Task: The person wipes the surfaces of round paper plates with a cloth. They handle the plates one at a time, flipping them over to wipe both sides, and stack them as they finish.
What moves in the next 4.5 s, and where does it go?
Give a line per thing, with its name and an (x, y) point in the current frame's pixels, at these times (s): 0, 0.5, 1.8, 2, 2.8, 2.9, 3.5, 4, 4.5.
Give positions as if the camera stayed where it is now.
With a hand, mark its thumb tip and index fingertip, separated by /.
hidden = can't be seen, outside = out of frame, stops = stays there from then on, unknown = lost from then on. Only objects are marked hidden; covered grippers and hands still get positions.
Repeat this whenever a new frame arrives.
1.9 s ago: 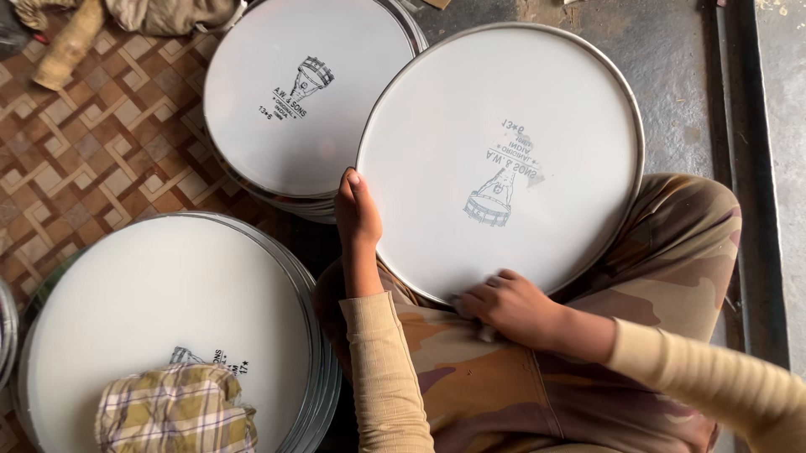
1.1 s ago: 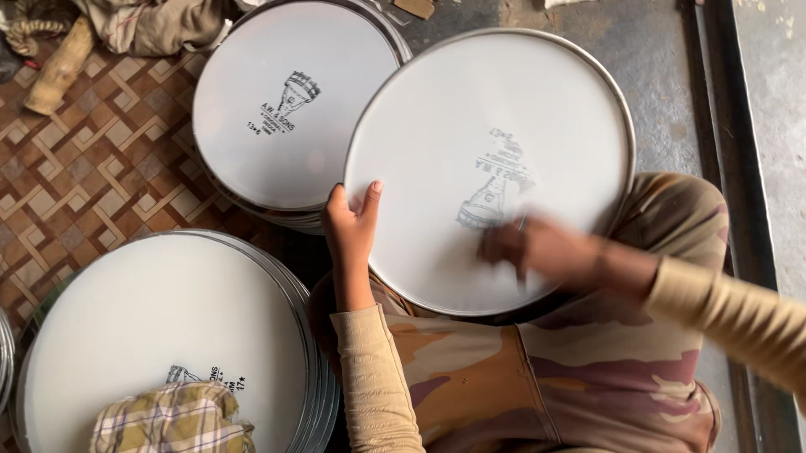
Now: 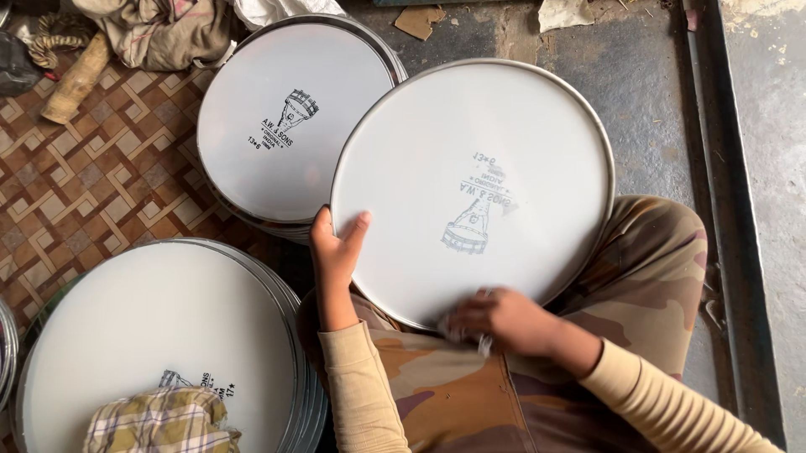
small crumpled wiping cloth: (463, 327) (516, 272) (430, 296) (514, 144) (510, 163) (510, 168) (505, 162) (515, 159) (552, 166)
white round plate with smudged logo: (472, 195) (411, 123) (392, 224) (391, 240) outside hidden hidden hidden hidden
white round plate stamped 13x6: (293, 122) (293, 122) (293, 122) (293, 122) (293, 122) (293, 122) (304, 110) (309, 136) (450, 220)
left hand: (369, 215)/(356, 216) (339, 263)/(330, 262) (313, 357)/(302, 330) (297, 378)/(290, 352) outside outside (292, 195)/(263, 211) (308, 214)/(279, 201) (317, 217)/(324, 225)
right hand: (476, 338)/(451, 324) (510, 281)/(510, 259) (456, 284)/(432, 277) (510, 154)/(517, 130) (504, 162)/(507, 154) (506, 159)/(509, 152) (499, 154)/(503, 147) (514, 151)/(519, 142) (550, 171)/(562, 152)

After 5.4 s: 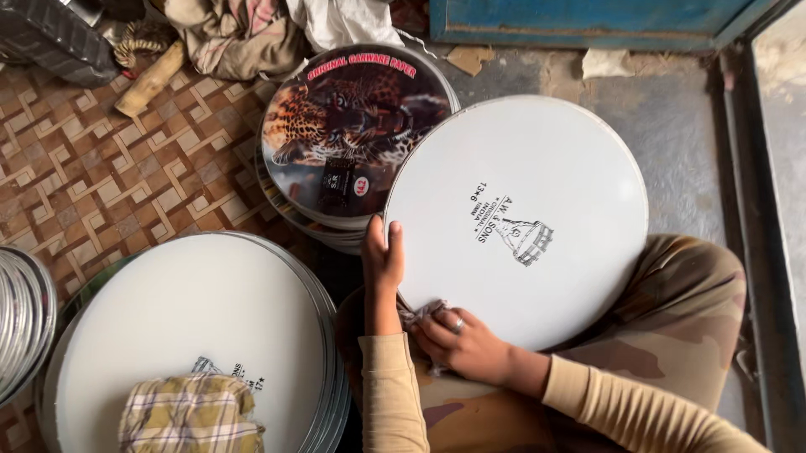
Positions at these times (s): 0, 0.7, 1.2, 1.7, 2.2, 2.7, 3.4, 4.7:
small crumpled wiping cloth: (423, 322) (437, 132) (434, 207) (441, 318) (517, 316) (544, 326) (550, 286) (452, 197)
left hand: (392, 226)/(391, 230) (384, 231)/(390, 237) (375, 223)/(384, 235) (384, 219)/(387, 235) (391, 211)/(389, 227) (388, 208)/(381, 226) (378, 212)/(380, 229) (377, 212)/(383, 222)
right hand: (452, 303)/(438, 287) (449, 169)/(447, 152) (461, 232)/(443, 209) (463, 322)/(453, 312) (542, 321)/(518, 299) (567, 328)/(548, 309) (576, 305)/(554, 282) (479, 225)/(467, 212)

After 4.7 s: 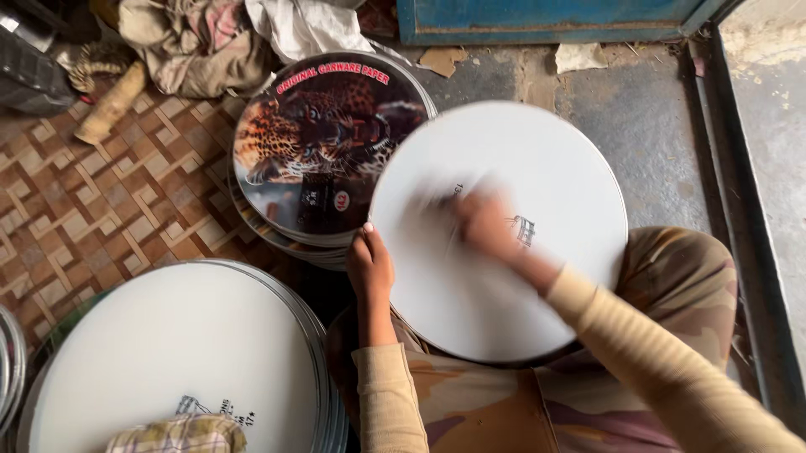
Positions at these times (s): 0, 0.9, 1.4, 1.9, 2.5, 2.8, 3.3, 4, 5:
small crumpled wiping cloth: (443, 205) (505, 131) (518, 186) (463, 288) (436, 297) (445, 165) (503, 146) (590, 233) (555, 231)
white round plate stamped 13x6: (499, 232) (502, 222) (494, 221) (501, 220) (500, 221) (502, 228) (507, 234) (426, 220) hidden
left hand: (368, 222)/(374, 231) (366, 223)/(372, 241) (360, 226)/(369, 243) (367, 223)/(368, 245) (381, 223)/(379, 241) (383, 225)/(381, 242) (387, 229)/(385, 242) (322, 291)/(326, 286) (383, 186)/(375, 172)
right hand: (471, 233)/(458, 220) (511, 174)/(495, 156) (532, 219)/(518, 206) (484, 296)/(465, 281) (470, 301)/(450, 279) (456, 196)/(443, 180) (501, 183)/(491, 169) (579, 240)/(586, 217) (555, 234)/(558, 214)

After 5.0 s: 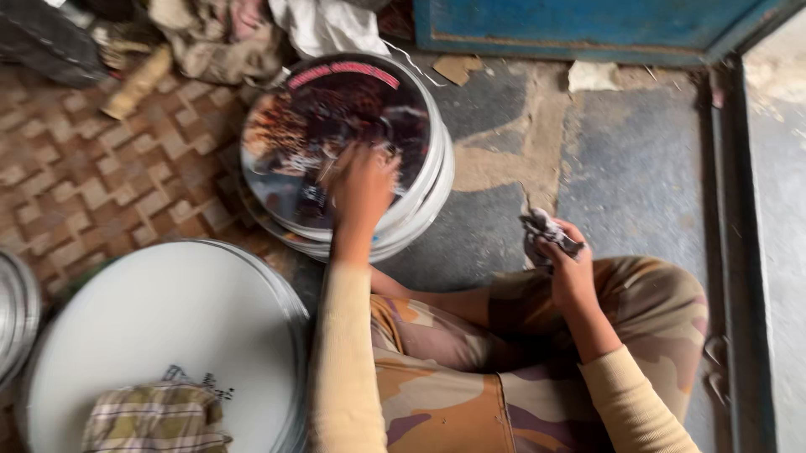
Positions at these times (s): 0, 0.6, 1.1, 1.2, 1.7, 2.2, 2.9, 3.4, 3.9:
small crumpled wiping cloth: (544, 235) (535, 232) (530, 231) (527, 229) (525, 229) (520, 227) (513, 236) (550, 360) (557, 290)
leopard print round plate: (340, 145) (340, 122) (348, 118) (340, 114) (338, 114) (353, 125) (414, 172) (471, 190) (480, 216)
left hand: (382, 167)/(375, 153) (329, 195)/(287, 219) (357, 215)/(323, 207) (363, 200)/(335, 192) (385, 177)/(386, 157) (421, 193)/(417, 178) (366, 212)/(338, 200) (316, 181)/(329, 182) (375, 185)/(352, 159)
right hand: (544, 239)/(550, 219) (531, 237)/(535, 222) (525, 230)/(530, 215) (526, 230)/(530, 215) (519, 233)/(524, 219) (514, 231)/(517, 215) (498, 224)/(496, 217) (527, 370)/(513, 349) (559, 314)/(562, 289)

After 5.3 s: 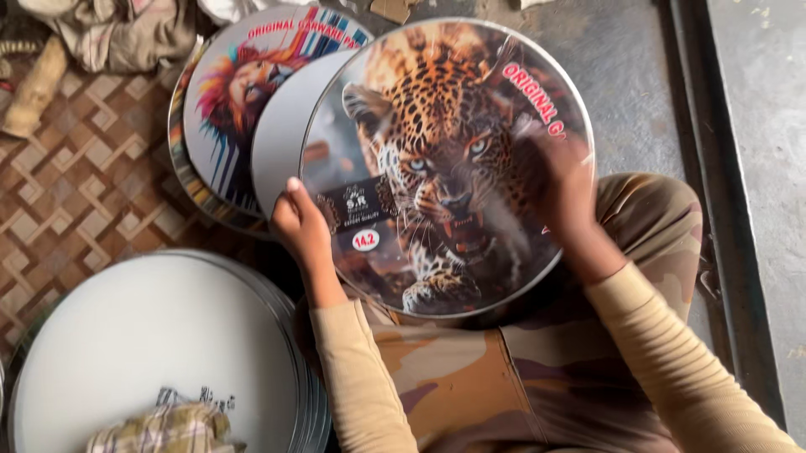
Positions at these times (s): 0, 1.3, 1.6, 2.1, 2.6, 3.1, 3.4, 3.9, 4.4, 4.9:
small crumpled wiping cloth: (529, 141) (376, 302) (341, 101) (383, 51) (400, 119) (458, 220) (467, 119) (526, 83) (545, 190) (576, 176)
leopard print round plate: (447, 169) (457, 172) (457, 185) (455, 182) (459, 173) (461, 164) (450, 178) (457, 182) (453, 178) (446, 185)
left hand: (293, 176)/(306, 193) (296, 184)/(309, 204) (286, 196)/(319, 201) (297, 196)/(315, 207) (299, 190)/(309, 210) (296, 179)/(305, 202) (308, 180)/(309, 211) (314, 177)/(314, 209) (324, 176)/(314, 210) (331, 176)/(316, 208)
right hand: (518, 188)/(511, 157) (396, 278)/(366, 273) (359, 143)/(339, 129) (400, 101)/(387, 91) (440, 153)/(427, 146) (496, 234)/(478, 219) (493, 161)/(480, 153) (545, 144)/(535, 118) (563, 212)/(548, 202) (583, 184)/(562, 164)

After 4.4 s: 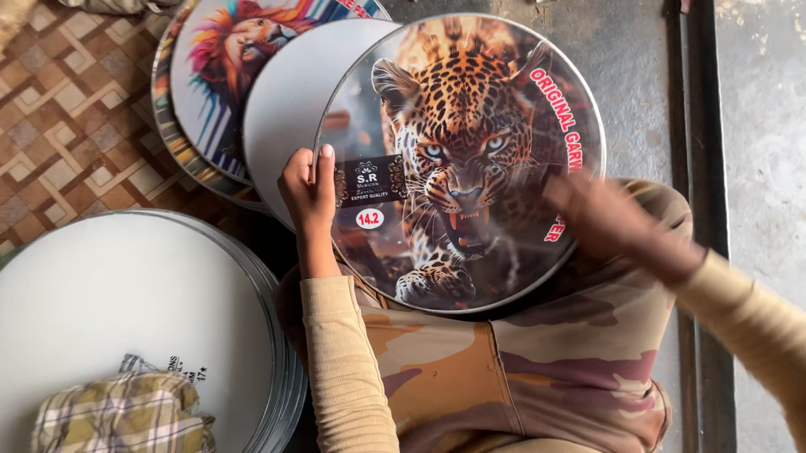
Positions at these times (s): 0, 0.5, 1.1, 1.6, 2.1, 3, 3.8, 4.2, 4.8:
small crumpled wiping cloth: (548, 186) (580, 175) (385, 272) (453, 226) (518, 182) (487, 117) (550, 192) (536, 197) (520, 189)
leopard print round plate: (460, 164) (453, 170) (464, 150) (461, 156) (463, 154) (463, 158) (245, 121) (122, 74) hidden
white round plate stamped 14x2: (292, 101) (292, 101) (292, 101) (292, 101) (292, 101) (292, 101) (292, 101) (292, 101) (361, 134)
left hand: (329, 146)/(314, 182) (336, 147)/(317, 180) (314, 146)/(312, 177) (315, 147)/(316, 173) (321, 153)/(318, 175) (324, 151)/(322, 161) (165, 270)/(175, 268) (47, 236)/(24, 167) (286, 169)/(272, 168)
right hand: (562, 209)/(549, 198) (586, 183)/(569, 162) (416, 305)/(392, 298) (496, 53)/(486, 44) (521, 216)/(512, 203) (502, 164)/(500, 152) (539, 204)/(545, 182) (524, 209)/(527, 189) (515, 207)/(517, 187)

